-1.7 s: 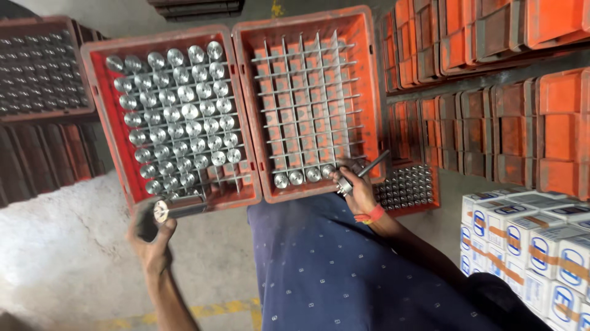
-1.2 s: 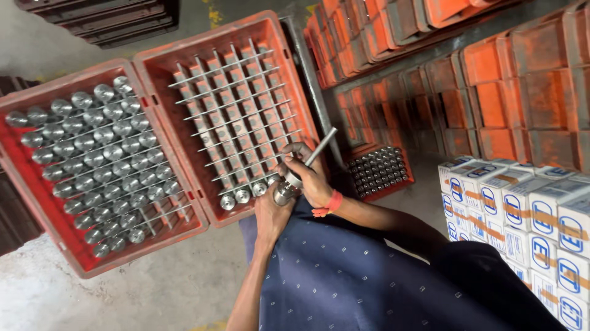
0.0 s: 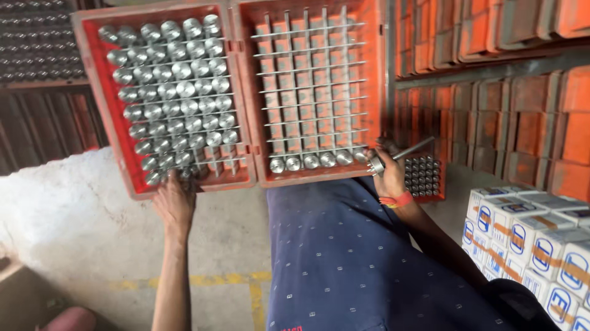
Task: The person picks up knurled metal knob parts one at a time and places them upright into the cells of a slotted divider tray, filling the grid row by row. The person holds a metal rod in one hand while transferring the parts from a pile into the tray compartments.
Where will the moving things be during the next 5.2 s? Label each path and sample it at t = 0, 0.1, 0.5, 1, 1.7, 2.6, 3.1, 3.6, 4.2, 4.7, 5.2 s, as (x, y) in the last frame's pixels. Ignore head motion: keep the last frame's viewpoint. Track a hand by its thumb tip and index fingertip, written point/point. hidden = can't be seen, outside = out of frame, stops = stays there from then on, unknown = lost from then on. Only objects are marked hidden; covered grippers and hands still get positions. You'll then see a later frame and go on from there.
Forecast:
metal rod tool with pronged head: (400, 154) (392, 153) (359, 151) (361, 155) (371, 152) (375, 154) (369, 159) (357, 147) (375, 142) (380, 157) (361, 149)
cylindrical steel knob: (189, 172) (189, 172) (184, 173) (212, 164) (348, 174) (276, 152) stops
cylindrical steel knob: (170, 172) (170, 172) (170, 172) (170, 172) (170, 172) (169, 177) (145, 201) (320, 174) (327, 172) (294, 150) (294, 150)
left hand: (193, 179)/(181, 171) (188, 177)/(170, 173) (210, 171)/(178, 170) (226, 162)/(219, 158) (353, 181)/(343, 164) (187, 175)/(174, 173) (156, 208)/(136, 197) (328, 178)/(317, 167) (333, 181)/(317, 164) (246, 167)/(245, 158) (170, 176)/(145, 177)
right hand: (377, 147)/(378, 140) (369, 148)/(369, 141) (337, 147)/(335, 140) (339, 154)/(339, 146) (346, 149)/(345, 142) (355, 147)/(354, 144) (346, 154)/(346, 147) (334, 147)/(333, 140) (354, 137)/(355, 130) (361, 152)/(359, 144) (340, 146)/(338, 139)

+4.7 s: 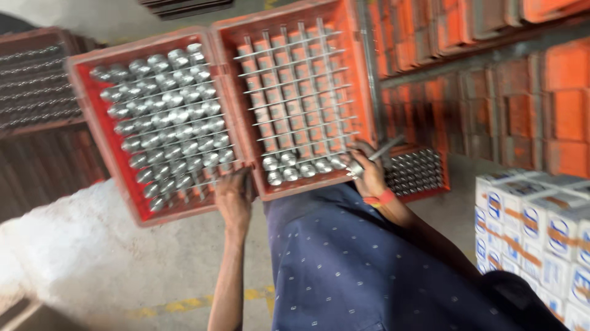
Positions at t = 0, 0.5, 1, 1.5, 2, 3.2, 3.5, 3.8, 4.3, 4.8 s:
metal rod tool with pronged head: (375, 155) (355, 149) (349, 153) (362, 159) (380, 150) (345, 155) (354, 152) (359, 151) (377, 151) (359, 146)
cylindrical steel knob: (158, 202) (158, 203) (236, 166) (338, 182) (303, 157) stops
cylindrical steel knob: (184, 181) (184, 181) (184, 181) (184, 181) (184, 181) (258, 164) (325, 180) (334, 180) (320, 149) (320, 149)
left hand: (245, 181)/(243, 172) (173, 198)/(148, 201) (256, 162)/(251, 168) (344, 188)/(335, 175) (294, 181)/(295, 161) (278, 161)/(275, 160) (337, 186)/(328, 175) (346, 188)/(335, 172) (302, 174)/(300, 166) (182, 180)/(165, 177)
right hand: (355, 153)/(353, 145) (334, 150)/(332, 143) (326, 156)/(325, 147) (336, 159)/(334, 155) (361, 143)/(361, 135) (321, 158)/(320, 150) (330, 152)/(330, 146) (336, 154)/(335, 146) (357, 147)/(356, 140) (337, 144)/(336, 138)

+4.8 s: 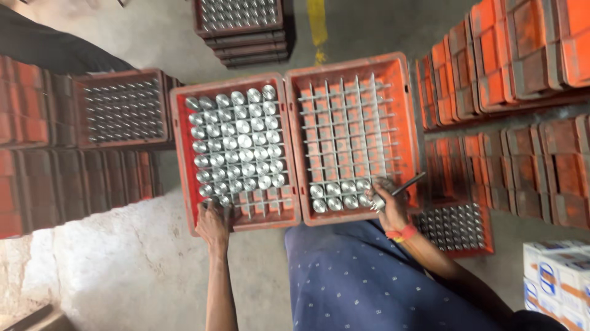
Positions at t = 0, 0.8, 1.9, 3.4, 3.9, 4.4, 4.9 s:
metal rod tool with pronged head: (398, 190) (388, 188) (434, 198) (405, 191) (447, 190) (421, 193) (397, 193)
cylindrical steel knob: (224, 201) (359, 211) (386, 181) stops
cylindrical steel knob: (210, 201) (210, 201) (210, 201) (380, 214) (397, 180) stops
cylindrical steel knob: (277, 180) (277, 180) (277, 180) (277, 180) (277, 180) (277, 180) (270, 204)
left hand: (230, 204)/(216, 199) (363, 217)/(354, 207) (299, 206)/(299, 195) (391, 225)/(381, 208) (379, 204)/(384, 193) (284, 188)/(270, 175) (265, 207)/(279, 197)
right hand: (377, 187)/(376, 181) (364, 187)/(365, 180) (413, 192)/(413, 185) (382, 190)/(380, 187) (427, 180)/(427, 173) (398, 188)/(397, 182) (376, 190)/(375, 186)

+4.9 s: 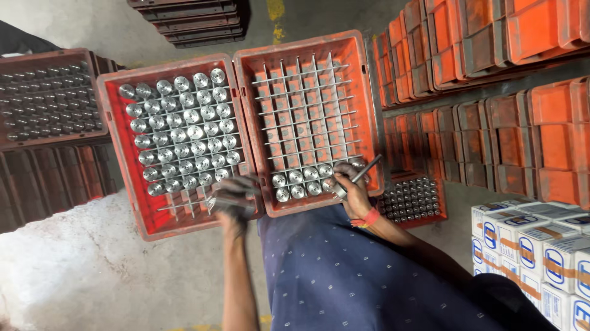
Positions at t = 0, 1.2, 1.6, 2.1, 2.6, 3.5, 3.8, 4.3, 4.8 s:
metal rod tool with pronged head: (358, 176) (376, 168) (374, 177) (361, 176) (348, 169) (376, 170) (371, 170) (358, 174) (351, 170)
cylindrical steel knob: (224, 200) (280, 173) (277, 164) stops
cylindrical steel knob: (206, 178) (206, 178) (222, 176) (191, 196) (325, 197) (293, 161) stops
cylindrical steel knob: (190, 182) (190, 182) (190, 182) (190, 182) (190, 182) (190, 182) (205, 177) (182, 199) (328, 197)
left hand: (219, 205)/(236, 192) (281, 182)/(272, 165) (235, 186)/(229, 177) (208, 208)/(197, 186) (328, 204)/(319, 191) (273, 188)/(277, 172) (220, 185)/(195, 176) (196, 207)/(183, 191) (332, 204)/(322, 191)
right hand: (337, 174)/(336, 169) (357, 163)/(357, 155) (353, 172)/(353, 166) (340, 173)/(340, 168) (325, 171)/(326, 166) (358, 164)/(357, 160) (350, 167)/(350, 162) (337, 173)/(337, 167) (328, 172)/(328, 166)

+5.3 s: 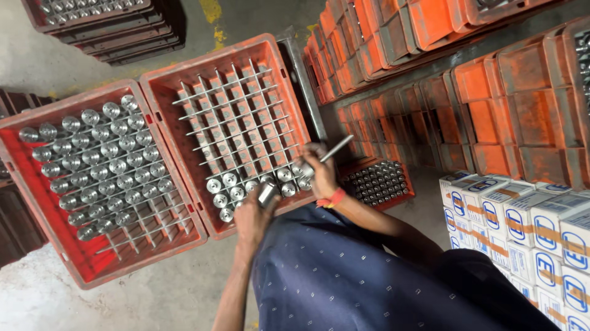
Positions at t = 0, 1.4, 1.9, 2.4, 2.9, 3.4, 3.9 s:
metal rod tool with pronged head: (324, 157) (305, 171) (308, 175) (346, 158) (343, 172) (309, 168) (321, 176)
cylindrical steel knob: (267, 193) (245, 171) stops
cylindrical steel knob: (124, 218) (184, 206) (288, 196) (261, 170) (261, 165) stops
cylindrical steel knob: (105, 225) (105, 225) (105, 225) (105, 225) (105, 225) (108, 220) (94, 247)
left hand: (278, 199)/(261, 184) (204, 190)/(204, 195) (299, 199)/(283, 181) (252, 190)/(257, 162) (153, 212)/(142, 208) (123, 213)/(99, 205) (134, 222)/(106, 217)
right hand: (305, 154)/(305, 149) (284, 178)/(282, 172) (285, 175)/(284, 171) (326, 153)/(326, 148) (323, 169)/(321, 163) (290, 170)/(288, 166) (301, 180)/(299, 175)

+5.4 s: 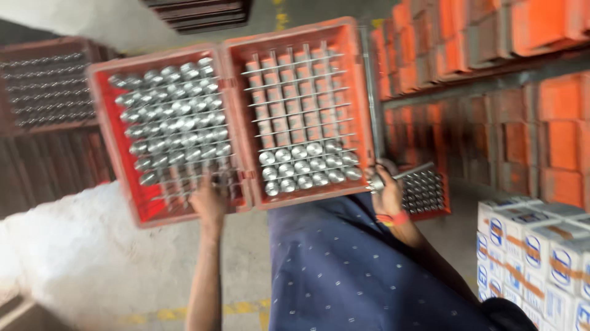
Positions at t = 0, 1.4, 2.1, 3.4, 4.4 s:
metal rod tool with pronged head: (398, 177) (359, 174) (404, 170) (338, 162) (377, 165)
cylindrical steel knob: (148, 178) (333, 191) (349, 143) stops
cylindrical steel knob: (223, 148) (223, 148) (223, 148) (304, 191) (261, 146)
left hand: (222, 173)/(208, 163) (343, 196)/(330, 176) (307, 168)/(305, 162) (314, 195)/(305, 185) (256, 164)/(260, 145)
right hand: (380, 167)/(378, 161) (337, 167)/(335, 165) (384, 161)/(384, 156) (314, 164)/(313, 160) (359, 158)/(357, 153)

